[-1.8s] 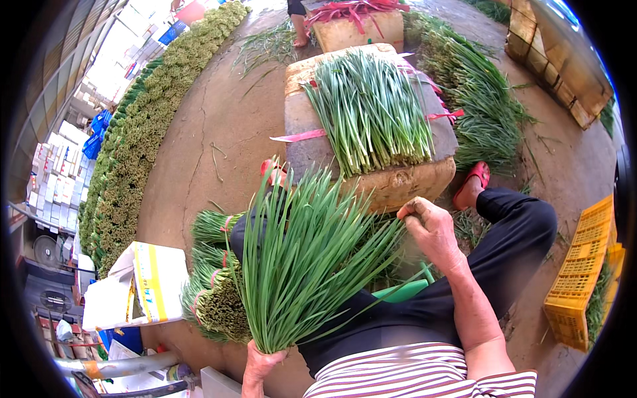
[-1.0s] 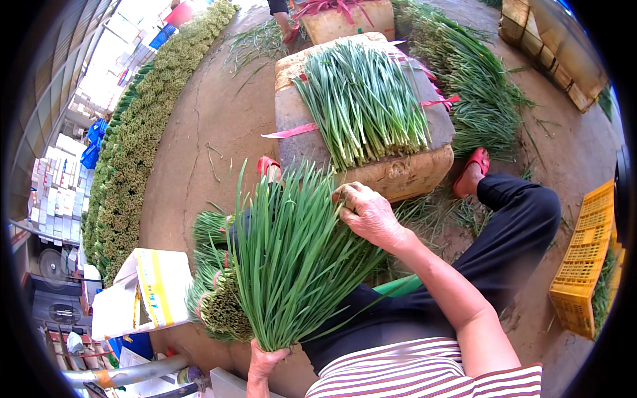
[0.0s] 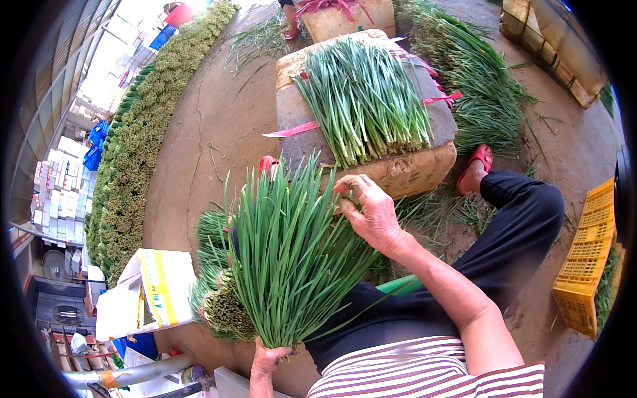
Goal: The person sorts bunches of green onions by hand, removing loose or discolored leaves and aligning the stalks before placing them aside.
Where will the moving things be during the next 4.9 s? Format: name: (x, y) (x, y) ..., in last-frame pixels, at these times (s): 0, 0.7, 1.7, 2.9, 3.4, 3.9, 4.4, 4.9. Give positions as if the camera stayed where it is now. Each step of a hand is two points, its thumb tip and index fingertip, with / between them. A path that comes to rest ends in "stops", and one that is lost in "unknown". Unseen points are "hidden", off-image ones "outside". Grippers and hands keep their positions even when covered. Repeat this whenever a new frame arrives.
large fanned bunch of green onions: (291, 257) (290, 258) (290, 257) (287, 270) (288, 271) (287, 271) (286, 271) (278, 239)
left hand: (288, 350)/(291, 338) (290, 351)/(290, 337) (291, 350)/(289, 332) (296, 359)/(294, 343) (292, 362)/(291, 346) (291, 362)/(291, 346) (290, 361)/(289, 344) (280, 350)/(275, 332)
right hand: (342, 203)/(343, 193) (327, 207)/(324, 197) (336, 214)/(335, 207) (393, 196)/(389, 196) (343, 205)/(343, 201) (338, 218)/(325, 209) (344, 222)/(340, 218) (389, 157)/(383, 160)

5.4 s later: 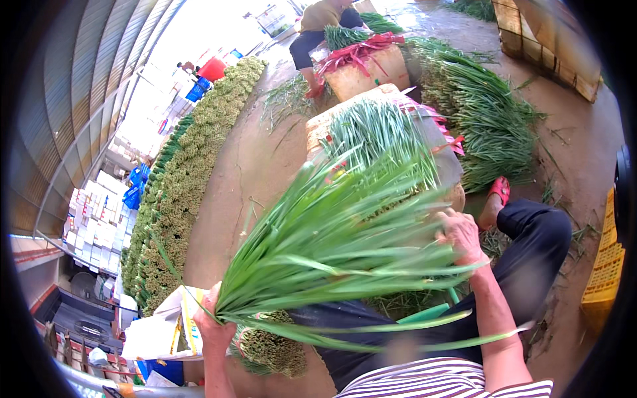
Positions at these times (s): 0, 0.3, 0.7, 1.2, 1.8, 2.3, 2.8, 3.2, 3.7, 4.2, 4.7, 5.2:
large fanned bunch of green onions: (323, 244) (295, 255) (300, 268) (306, 271) (297, 266) (293, 265) (298, 272) (299, 277) (306, 282) (310, 280) (318, 282) (318, 282)
left hand: (234, 308)/(221, 292) (227, 307)/(205, 287) (235, 311)/(214, 295) (240, 310)/(221, 293) (234, 306)/(213, 293) (234, 308)/(214, 296) (235, 314)/(219, 307) (234, 313)/(233, 306) (252, 314)/(254, 306) (260, 309)/(263, 301) (278, 306)/(283, 299) (267, 308)/(271, 303)
right hand: (438, 229)/(439, 223) (441, 216)/(440, 213) (390, 240)/(389, 231) (373, 249)/(368, 257) (428, 255)/(426, 253) (386, 308)/(387, 312) (419, 269)/(417, 263) (358, 245)/(357, 238) (291, 272)/(294, 260) (292, 286)/(297, 282) (327, 255)/(327, 264) (407, 240)/(399, 228)

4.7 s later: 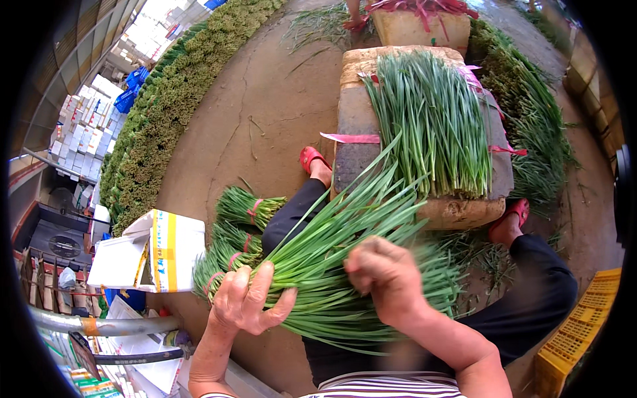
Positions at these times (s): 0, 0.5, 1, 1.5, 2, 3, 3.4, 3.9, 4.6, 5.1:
large fanned bunch of green onions: (333, 269) (331, 265) (333, 265) (335, 265) (330, 268) (333, 274) (334, 275) (333, 274) (338, 275) (308, 251)
left hand: (274, 288)/(284, 284) (257, 285)/(266, 284) (264, 289)/(273, 287) (270, 289)/(279, 283) (271, 293)/(283, 288) (283, 298)/(296, 293) (282, 297)/(296, 292) (282, 295)/(291, 290) (283, 299)/(292, 294) (215, 278)/(209, 265)
right hand: (366, 250)/(361, 260) (455, 249)/(453, 234) (356, 267)/(360, 260) (354, 259)/(355, 256) (361, 260)/(352, 254) (345, 273)/(348, 267) (373, 284)/(368, 289) (354, 280)/(359, 282) (424, 246)/(420, 243) (410, 315)/(397, 318)

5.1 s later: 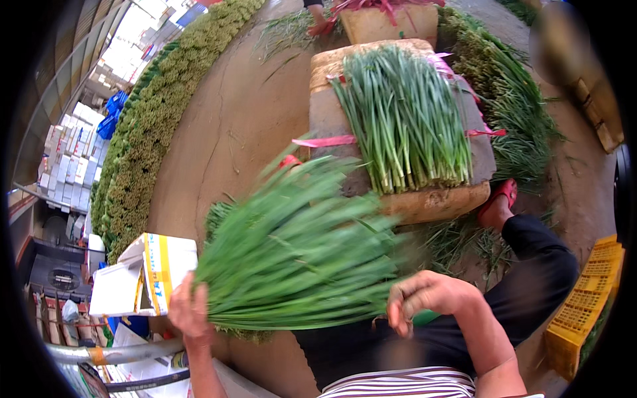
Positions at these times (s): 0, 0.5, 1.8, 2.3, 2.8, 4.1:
large fanned bunch of green onions: (294, 259) (186, 158) (399, 110) (392, 117) (404, 116) (404, 116)
left hand: (206, 295)/(198, 283) (202, 227)/(201, 222) (406, 145)/(415, 153) (351, 156)/(358, 176) (365, 175)/(360, 190) (358, 137)/(350, 123)
right hand: (400, 311)/(388, 315) (310, 278)/(310, 252) (398, 97)/(420, 67) (395, 87)/(407, 69) (424, 76)/(436, 61) (408, 251)/(407, 247)

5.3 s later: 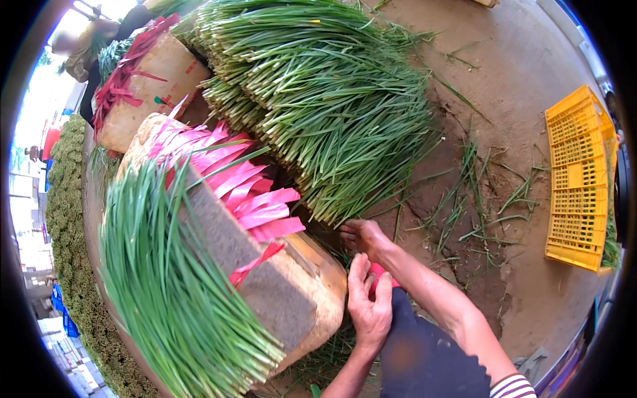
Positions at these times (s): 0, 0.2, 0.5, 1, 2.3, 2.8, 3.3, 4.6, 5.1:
slim bunch of green onions: hidden hidden hidden (401, 182) (426, 184) (421, 180) (421, 181) (423, 178) (547, 147)
left hand: (385, 277)/(360, 257) (350, 219)/(325, 213) (326, 214)/(321, 215) (379, 244)/(370, 242) (399, 234)/(391, 230) (410, 234)/(409, 230) (406, 230)/(410, 227) (396, 227)/(397, 203) (390, 189)/(386, 189)
right hand: (346, 222)/(342, 227) (345, 219)/(341, 221) (350, 210)/(337, 214) (389, 218)/(387, 211) (422, 217)/(421, 215) (410, 211)/(405, 211) (408, 217)/(411, 209) (407, 220)/(407, 212) (521, 196)/(523, 188)

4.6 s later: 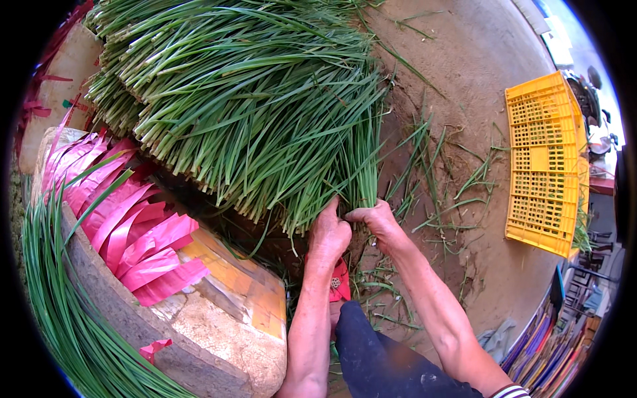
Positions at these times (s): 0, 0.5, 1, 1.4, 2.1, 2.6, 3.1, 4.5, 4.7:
slim bunch of green onions: (364, 164) (527, 137) (407, 168) (375, 161) (497, 253) (289, 256) hidden outside outside
left hand: (335, 224)/(334, 195) (323, 183)/(318, 181) (387, 215)/(373, 212) (411, 233)/(400, 198) (441, 251)/(453, 194) (383, 230)/(359, 202) unknown
right hand: (348, 217)/(347, 205) (496, 194)/(498, 183) (411, 246)/(414, 226) (399, 274)/(415, 240) (501, 254)/(488, 186) (447, 292)/(438, 198) outside/(420, 387) outside outside

